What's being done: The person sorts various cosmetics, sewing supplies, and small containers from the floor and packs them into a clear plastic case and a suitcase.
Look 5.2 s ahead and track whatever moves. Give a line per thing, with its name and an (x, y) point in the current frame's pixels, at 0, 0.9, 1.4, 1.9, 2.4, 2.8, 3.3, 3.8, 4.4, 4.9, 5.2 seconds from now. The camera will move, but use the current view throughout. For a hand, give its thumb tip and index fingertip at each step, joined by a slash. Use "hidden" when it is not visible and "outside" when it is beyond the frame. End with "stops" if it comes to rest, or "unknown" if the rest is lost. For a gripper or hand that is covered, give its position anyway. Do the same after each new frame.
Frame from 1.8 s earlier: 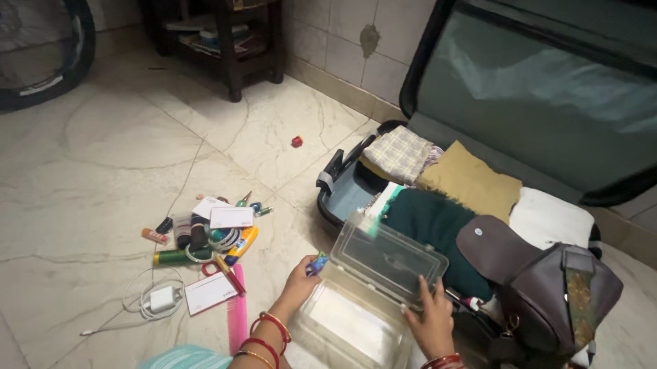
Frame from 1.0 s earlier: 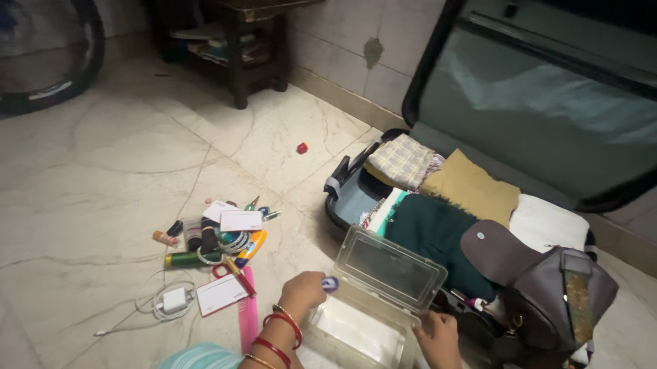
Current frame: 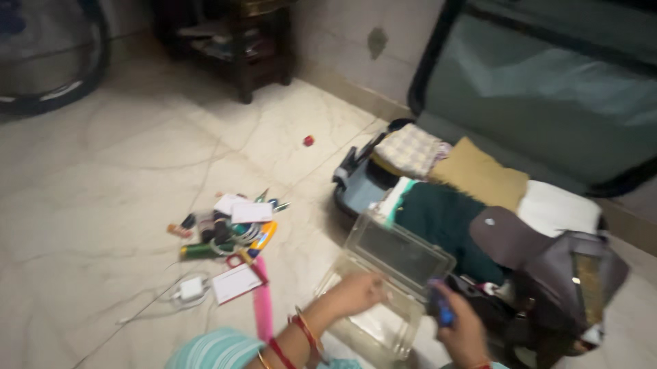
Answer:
small red jar with yellow lid: (308, 140) (308, 140) (308, 140) (308, 140) (308, 140) (317, 130) (313, 198) (293, 242) (266, 304) (203, 300) (178, 267)
left hand: (392, 296)/(386, 279) (279, 226)/(277, 225) (250, 220)/(243, 216) (270, 217)/(268, 215) (294, 202)/(295, 194) (328, 151)/(325, 132) (308, 207)/(311, 201) (270, 304)/(267, 306) (268, 316)/(263, 292) (212, 296)/(195, 283) (186, 278)/(165, 265)
right hand: (443, 327)/(438, 284) (444, 305)/(459, 277) (457, 286)/(460, 288) (324, 268)/(323, 246) (319, 237)/(326, 217) (325, 242)/(330, 224) (320, 239)/(324, 218) (321, 243)/(327, 214) (319, 306)/(305, 278) outside outside

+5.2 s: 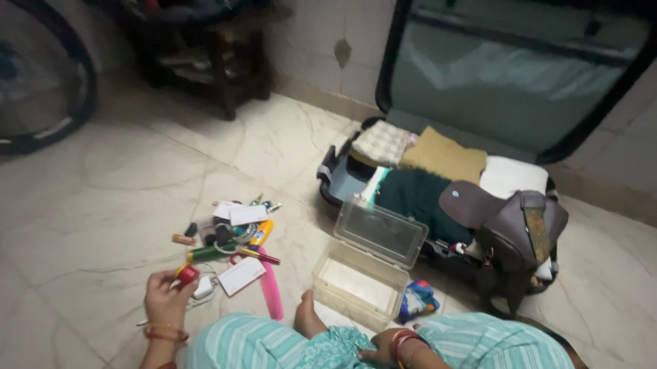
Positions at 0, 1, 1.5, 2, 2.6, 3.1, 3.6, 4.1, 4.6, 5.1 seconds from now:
small red jar with yellow lid: (187, 275) (373, 286) (388, 280) (388, 284) (385, 280) (389, 277) (385, 270) (389, 274) (390, 285) (385, 273)
left hand: (195, 283)/(175, 274) (368, 292)/(371, 273) (353, 262)/(353, 249) (351, 254)/(350, 242) (235, 215)/(233, 208) (258, 249)/(257, 241) (242, 244)/(237, 229) (286, 226)/(281, 207) (285, 222)/(276, 206) (276, 227)/(279, 223)
right hand: (358, 357)/(375, 347) (372, 300)/(377, 270) (388, 289)/(383, 273) (393, 282)/(392, 283) (385, 287)/(385, 282) (382, 275)/(377, 265) (377, 268)/(372, 260) (380, 269)/(375, 260) (378, 277)/(371, 269) (373, 266)/(369, 260)

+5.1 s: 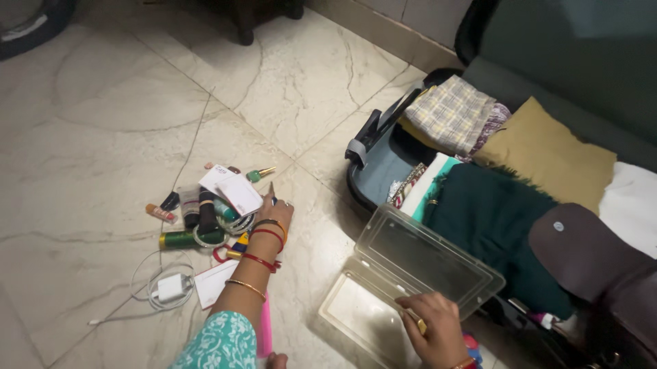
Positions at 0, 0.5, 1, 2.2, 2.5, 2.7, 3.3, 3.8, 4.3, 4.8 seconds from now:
blue nail polish with gold cap: (272, 197) (275, 222) (279, 250) (408, 318) stops
green nail polish with gold cap: (257, 175) (257, 175) (257, 175) (257, 175) (257, 175) (257, 175) (257, 175) (257, 175) (257, 175) (223, 128)
left hand: (283, 212)/(288, 206) (294, 271)/(298, 267) (295, 273)/(296, 258) (407, 312)/(410, 308) (413, 311)/(418, 304) (400, 285)/(408, 277) (267, 232)/(267, 223) (269, 223)/(267, 215) (262, 173)/(260, 165) (256, 146)/(253, 140)
right hand: (404, 315)/(400, 304) (421, 308)/(416, 297) (517, 368)/(508, 343) (448, 314)/(441, 307) (447, 315)/(438, 306) (453, 309)/(445, 301) (395, 346)/(398, 316) (275, 295)/(290, 256) (272, 294)/(305, 247) (286, 278)/(311, 240)

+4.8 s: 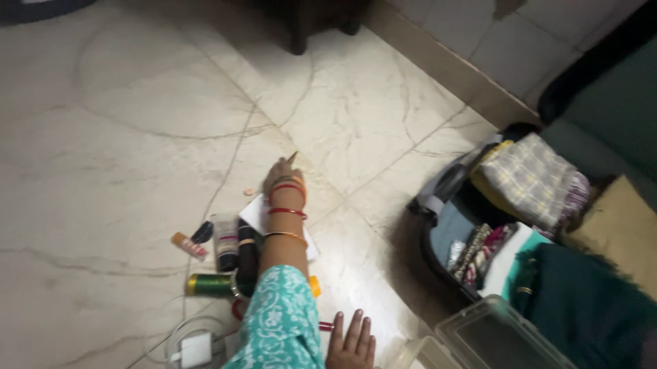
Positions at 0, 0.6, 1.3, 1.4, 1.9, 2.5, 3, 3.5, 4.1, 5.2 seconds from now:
green nail polish with gold cap: (287, 164) outside (390, 365) outside outside outside outside stops
flat red packet with white back: (308, 246) (308, 246) (308, 246) (308, 246) (308, 246) (308, 246) (308, 246) (308, 246) (294, 243) (301, 236)
left hand: (297, 171)/(293, 163) outside (376, 354)/(378, 342) outside/(406, 368) outside outside (376, 327)/(371, 310) (274, 278)/(269, 254) (299, 277)/(293, 253) (306, 262)/(301, 223)
right hand: (321, 350)/(354, 304) (314, 360)/(328, 328) outside/(420, 358) outside outside outside outside outside outside outside

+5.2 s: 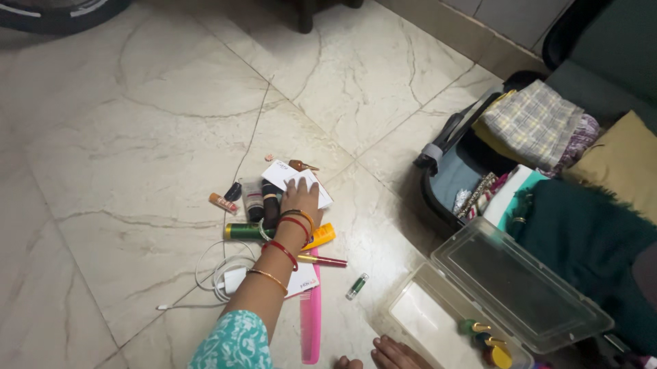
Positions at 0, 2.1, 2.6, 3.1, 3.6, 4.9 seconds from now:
brown nail polish with gold cap: (300, 165) hidden (398, 337) (405, 362) (485, 329) (451, 336)
flat red packet with white back: (313, 192) (312, 295) stops
left hand: (320, 214)/(313, 182) (340, 336)/(354, 312) (410, 346)/(402, 333) (402, 361)/(394, 341) (406, 349)/(404, 301) (312, 243)/(306, 227)
right hand: (379, 360)/(373, 347) (365, 352)/(359, 333) outside/(367, 348) outside/(407, 351) (495, 326)/(494, 317) (471, 349)/(480, 332)

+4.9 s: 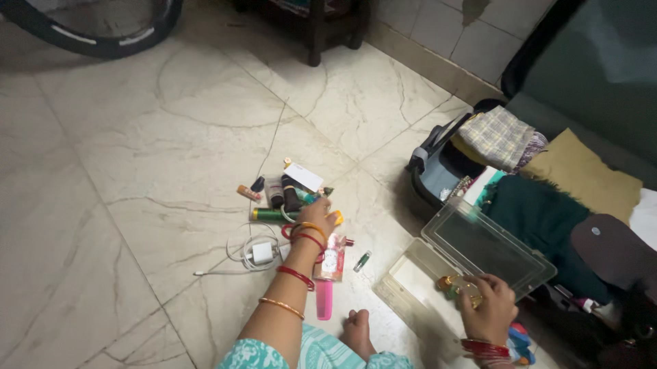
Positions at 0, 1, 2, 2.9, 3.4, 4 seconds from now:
yellow tube with blue cap: (336, 218) (327, 219) (405, 254) (451, 295) (434, 302) (426, 307)
left hand: (335, 216)/(329, 205) (320, 232)/(319, 224) (397, 243)/(400, 237) (410, 265)/(414, 253) (404, 268)/(407, 256) (331, 214)/(330, 206)
right hand: (460, 293)/(467, 280) (489, 303)/(493, 292) (454, 304)/(463, 288) (464, 315)/(467, 301) (447, 317)/(447, 307) (443, 304)/(442, 295)

